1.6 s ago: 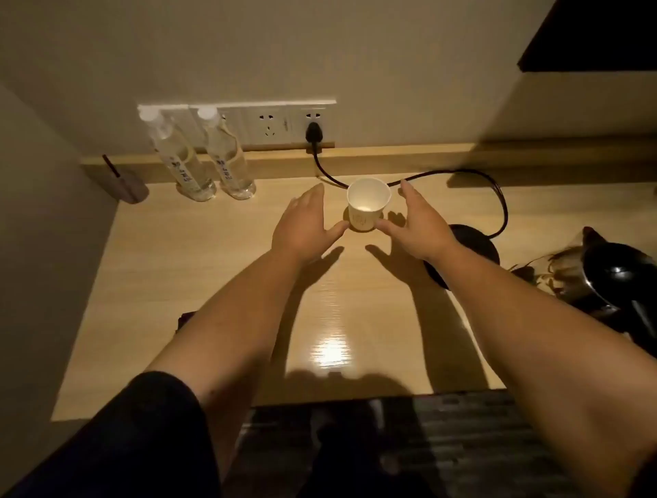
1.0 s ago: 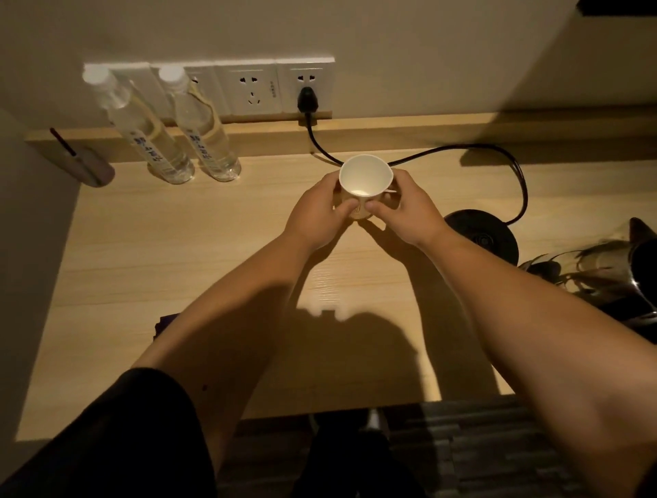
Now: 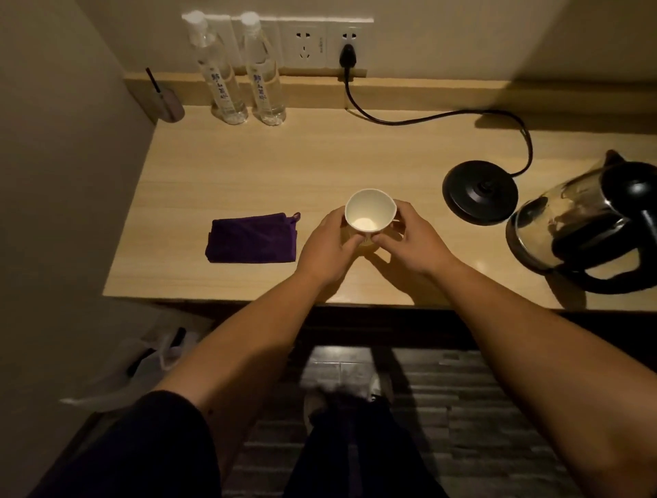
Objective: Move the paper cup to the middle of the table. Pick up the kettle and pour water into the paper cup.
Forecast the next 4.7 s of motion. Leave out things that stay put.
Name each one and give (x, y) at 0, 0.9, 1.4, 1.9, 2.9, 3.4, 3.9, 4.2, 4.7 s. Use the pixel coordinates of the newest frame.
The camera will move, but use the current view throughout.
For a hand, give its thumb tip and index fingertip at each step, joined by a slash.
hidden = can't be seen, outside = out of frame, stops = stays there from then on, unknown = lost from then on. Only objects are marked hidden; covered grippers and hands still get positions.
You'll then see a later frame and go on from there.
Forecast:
white paper cup: (370, 216) (379, 226) stops
steel electric kettle with black handle: (587, 224) (587, 224) (587, 224) (584, 217) (473, 226) (484, 227) (490, 225) (487, 221) (490, 214)
left hand: (361, 231)/(348, 205) (367, 252)/(350, 219) (370, 259)/(342, 225) stops
right hand: (371, 235)/(384, 200) (382, 255)/(404, 207) (465, 234)/(485, 190) (622, 230)/outside (510, 233)/(525, 190) (481, 223)/(480, 175) (461, 206)/(461, 166) (450, 203)/(453, 165) (438, 198)/(439, 164)

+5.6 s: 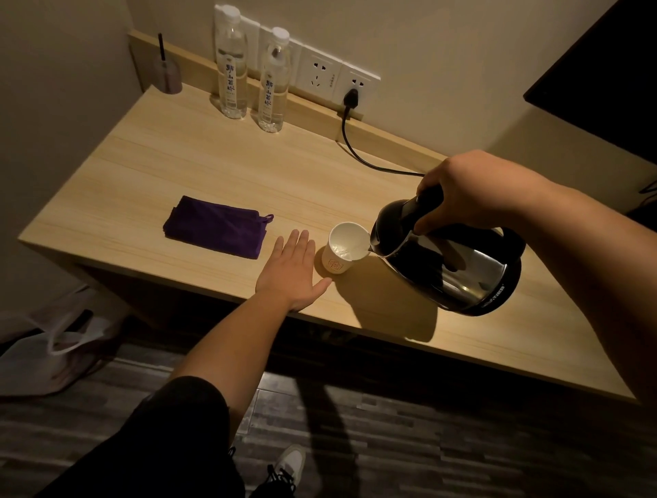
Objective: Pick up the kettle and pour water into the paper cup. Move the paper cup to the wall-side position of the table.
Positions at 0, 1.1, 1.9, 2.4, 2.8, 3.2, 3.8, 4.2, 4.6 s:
white paper cup: (346, 246) (346, 246) (346, 246) (346, 246) (346, 246) (346, 246) (346, 246) (359, 213) (365, 167)
steel electric kettle with black handle: (446, 255) (451, 252) (444, 276) (491, 295) stops
left hand: (329, 273)/(311, 235) (329, 273)/(311, 236) (330, 275)/(310, 237) (330, 275)/(311, 237) (331, 275)/(311, 238) (330, 275)/(311, 237) (335, 263)/(330, 226) (346, 227)/(348, 200) (354, 179)/(356, 154)
right hand: (409, 222)/(414, 194) (415, 220)/(420, 195) (487, 276)/(503, 249) (537, 308)/(562, 301) (538, 312)/(561, 307) (492, 311)/(526, 287) (351, 275)/(367, 245) (355, 234)/(368, 208) (359, 179)/(375, 162)

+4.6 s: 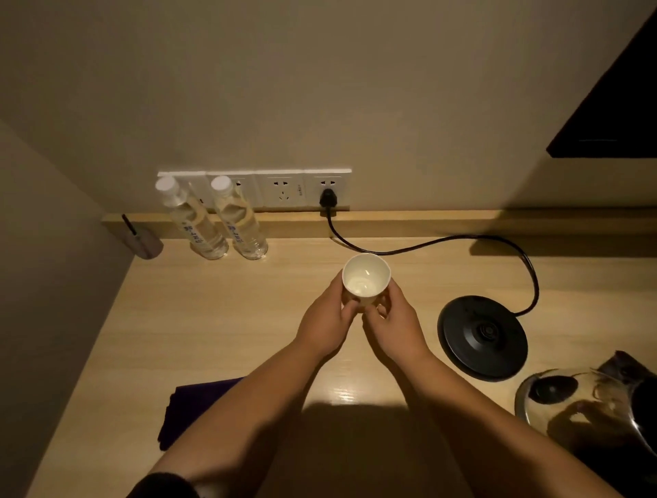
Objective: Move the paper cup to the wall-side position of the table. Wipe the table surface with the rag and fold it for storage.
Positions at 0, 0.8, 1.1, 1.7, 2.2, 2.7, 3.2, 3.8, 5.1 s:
white paper cup: (365, 279) (359, 266) stops
purple rag: (195, 407) (195, 407) (195, 407) (195, 407) (221, 427) (193, 433) (156, 284) outside (243, 353)
left hand: (357, 299)/(350, 266) (354, 287)/(343, 257) (340, 302)/(322, 270) (137, 409)/(104, 389) (80, 421)/(44, 425) (80, 422)/(48, 426) (79, 421)/(64, 423) stops
right hand: (362, 301)/(377, 269) (364, 292)/(372, 254) (370, 299)/(388, 263) (230, 431)/(229, 386) outside/(197, 439) (180, 421)/(168, 409) (137, 310)/(131, 291) outside (233, 383)/(219, 363)

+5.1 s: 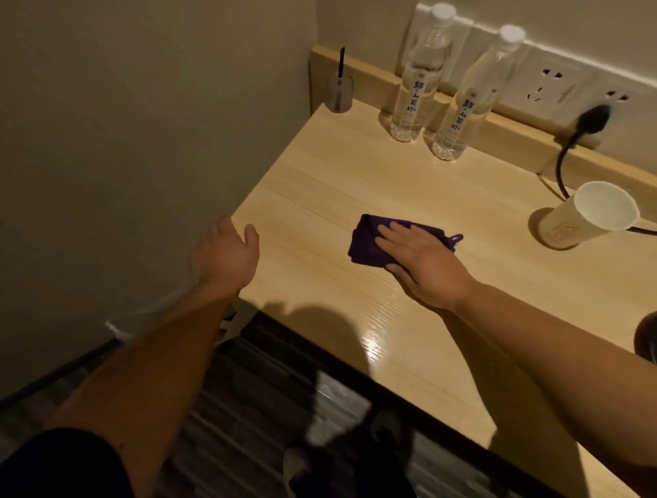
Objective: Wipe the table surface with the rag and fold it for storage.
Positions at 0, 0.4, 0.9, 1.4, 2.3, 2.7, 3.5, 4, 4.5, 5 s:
purple rag: (400, 243) (422, 409) (513, 344) (463, 194) (528, 478) (640, 466) (595, 323) outside outside outside
left hand: (248, 225)/(223, 222) (247, 223)/(221, 219) (330, 262)/(303, 236) (341, 264)/(307, 239) (344, 271)/(307, 243) (345, 270)/(306, 241) (344, 269)/(307, 242) (345, 271)/(306, 241) outside/(446, 406) (430, 484)/(449, 450)
right hand: (389, 264)/(379, 240) (404, 433)/(388, 394) (528, 315)/(497, 303) (450, 209)/(441, 185) (497, 487)/(489, 442) outside/(650, 414) (573, 336)/(563, 303) outside/(575, 494) outside outside/(494, 476)

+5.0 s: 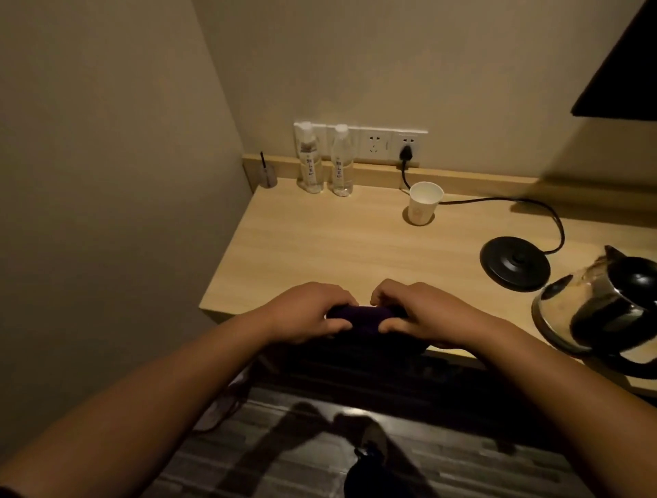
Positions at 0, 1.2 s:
purple rag: (368, 324) (276, 280)
left hand: (349, 322)/(358, 311) (247, 309)/(256, 281)
right hand: (378, 327)/(371, 305) (287, 313)/(296, 289)

